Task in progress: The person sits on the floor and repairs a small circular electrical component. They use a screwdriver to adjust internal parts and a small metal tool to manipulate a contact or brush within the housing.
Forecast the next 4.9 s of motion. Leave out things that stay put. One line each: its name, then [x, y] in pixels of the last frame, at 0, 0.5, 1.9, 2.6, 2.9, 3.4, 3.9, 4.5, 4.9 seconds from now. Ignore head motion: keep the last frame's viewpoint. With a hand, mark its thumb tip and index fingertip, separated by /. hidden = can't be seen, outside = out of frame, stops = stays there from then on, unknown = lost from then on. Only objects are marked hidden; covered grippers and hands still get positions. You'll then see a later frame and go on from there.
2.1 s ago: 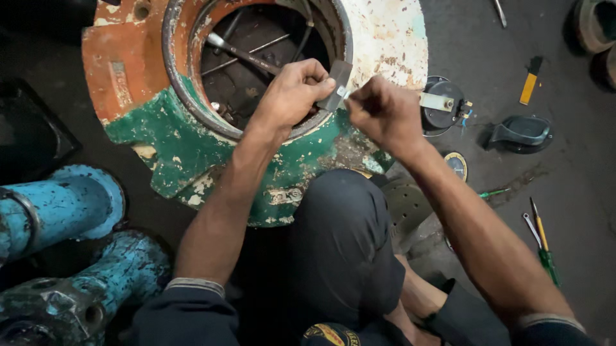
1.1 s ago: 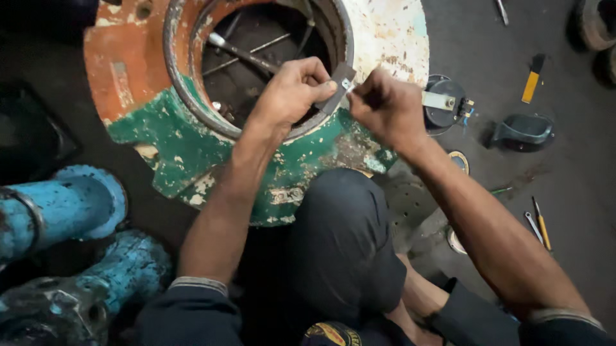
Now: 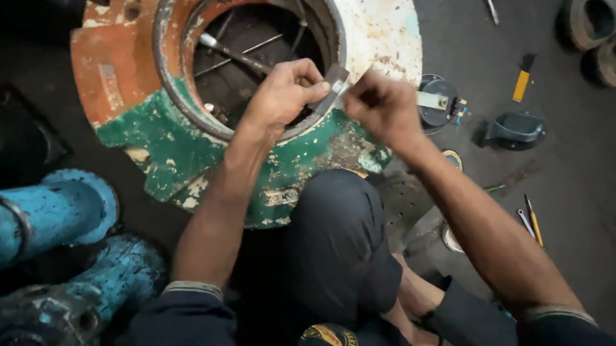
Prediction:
small metal contact strip: [343, 89] [331, 111] [334, 110] [341, 103] [342, 100] [349, 104] [356, 119] [349, 94] [331, 100]
right hand: [345, 103]/[353, 103] [338, 116]/[348, 113] [339, 109]/[353, 108] [346, 105]/[345, 103] [348, 100]/[344, 98] [352, 105]/[343, 100] [366, 118]/[348, 101] [354, 97]/[347, 91] [343, 114]/[337, 98]

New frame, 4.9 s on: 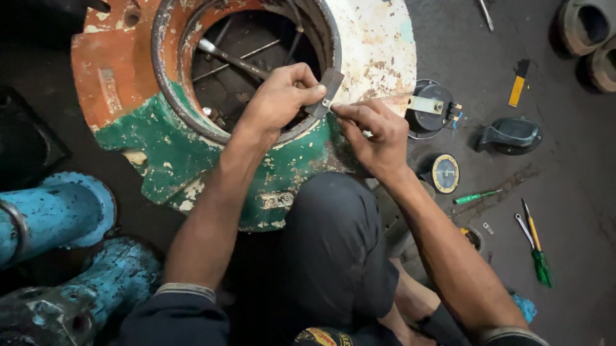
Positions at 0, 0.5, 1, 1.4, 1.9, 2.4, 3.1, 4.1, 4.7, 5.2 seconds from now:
small metal contact strip: [331, 106] [331, 105] [332, 106] [334, 99] [326, 111] [327, 119] [338, 90] [334, 111] [327, 118] [336, 115]
right hand: [342, 120]/[337, 104] [340, 119]/[334, 106] [339, 119]/[337, 109] [338, 113]/[340, 109] [336, 130]/[336, 119] [338, 134]/[338, 118] [346, 109]/[348, 109] [344, 123]/[342, 115] [336, 131]/[335, 122] [342, 127]/[340, 121]

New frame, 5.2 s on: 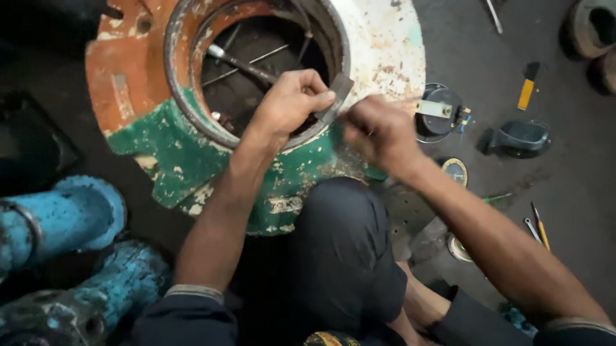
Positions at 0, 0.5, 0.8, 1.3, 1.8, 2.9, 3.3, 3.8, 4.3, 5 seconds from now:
small dark sandpaper piece: [337, 96] [334, 95] [336, 97] [331, 94] [328, 93] [325, 95] stops
small metal contact strip: [340, 113] [345, 95] [346, 97] [346, 86] [338, 99] [344, 108] [332, 108] [331, 109] [340, 87] [328, 90]
right hand: [346, 125]/[344, 120] [343, 110]/[359, 116] [349, 113]/[351, 111] [353, 106]/[356, 102] [351, 114]/[348, 111] [346, 114]/[349, 108] [346, 125]/[336, 107] [341, 119]/[335, 106] [351, 88]/[348, 76] [339, 90]/[349, 82]

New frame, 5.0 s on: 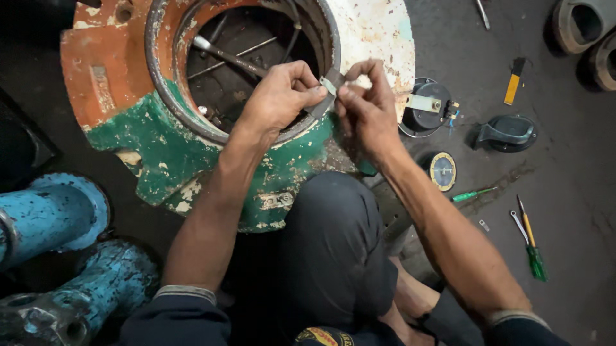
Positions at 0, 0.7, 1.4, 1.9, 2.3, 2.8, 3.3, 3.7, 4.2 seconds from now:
small dark sandpaper piece: [327, 96] [330, 97] [531, 341] outside outside [532, 325] [522, 319] [547, 324] [462, 269]
small metal contact strip: [331, 88] [348, 83] [541, 338] outside outside [527, 316] [525, 313] [537, 323] [461, 273]
left hand: [327, 91]/[316, 93] [329, 91]/[320, 94] [530, 336]/[545, 326] outside outside [532, 317]/[527, 321] [529, 315]/[528, 309] [538, 324]/[536, 318] [463, 278]/[462, 272]
right hand: [342, 89]/[352, 81] [357, 93]/[365, 78] outside outside outside/[559, 334] [545, 336]/[550, 330] [531, 327]/[530, 318] [549, 329]/[546, 324] [463, 277]/[466, 272]

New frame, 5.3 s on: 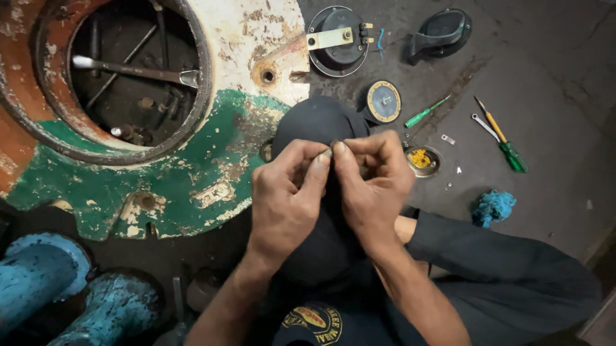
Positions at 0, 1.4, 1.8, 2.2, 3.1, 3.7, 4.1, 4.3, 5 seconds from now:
small dark sandpaper piece: [334, 144] [343, 146] [338, 137] [340, 145] [345, 145] [345, 144] [347, 146] [354, 144] [337, 149]
left hand: [325, 155]/[326, 155] [331, 151]/[332, 151] [329, 149]/[331, 150] [333, 152]/[333, 152] [333, 151]/[334, 151] [331, 150]/[333, 151] [329, 149]/[332, 151] [329, 155]/[335, 152] [330, 164]/[334, 136]
right hand: [342, 150]/[354, 154] [346, 145]/[357, 151] [346, 145]/[357, 151] [345, 145]/[357, 151] [348, 143]/[360, 151] [347, 145]/[360, 150] [353, 148]/[367, 155] [362, 149]/[374, 154] [343, 149]/[353, 150]

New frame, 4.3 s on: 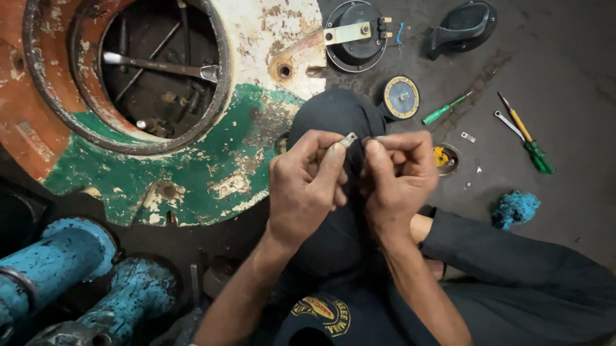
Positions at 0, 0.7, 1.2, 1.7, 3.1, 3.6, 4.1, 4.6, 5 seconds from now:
small dark sandpaper piece: [367, 140] [349, 145] [346, 154] [350, 143] [376, 163] [370, 158] [339, 147] [326, 134] [325, 139]
small metal contact strip: [346, 141] [343, 147] [346, 145] [347, 140] [317, 135] [328, 140] [327, 147] stops
left hand: [341, 149]/[347, 147] [341, 158]/[346, 132] [340, 163]/[349, 128] [343, 163]/[352, 124] [330, 152]/[295, 101] [334, 164]/[326, 114] [332, 178]/[316, 125] [325, 174]/[323, 125] [322, 172]/[325, 129]
right hand: [375, 145]/[387, 150] [355, 144]/[365, 146] [350, 148]/[360, 151] [355, 147]/[364, 153] [381, 164]/[390, 166] [378, 159]/[386, 160] [344, 146]/[352, 142] [332, 137]/[346, 138] [330, 139]/[346, 143]

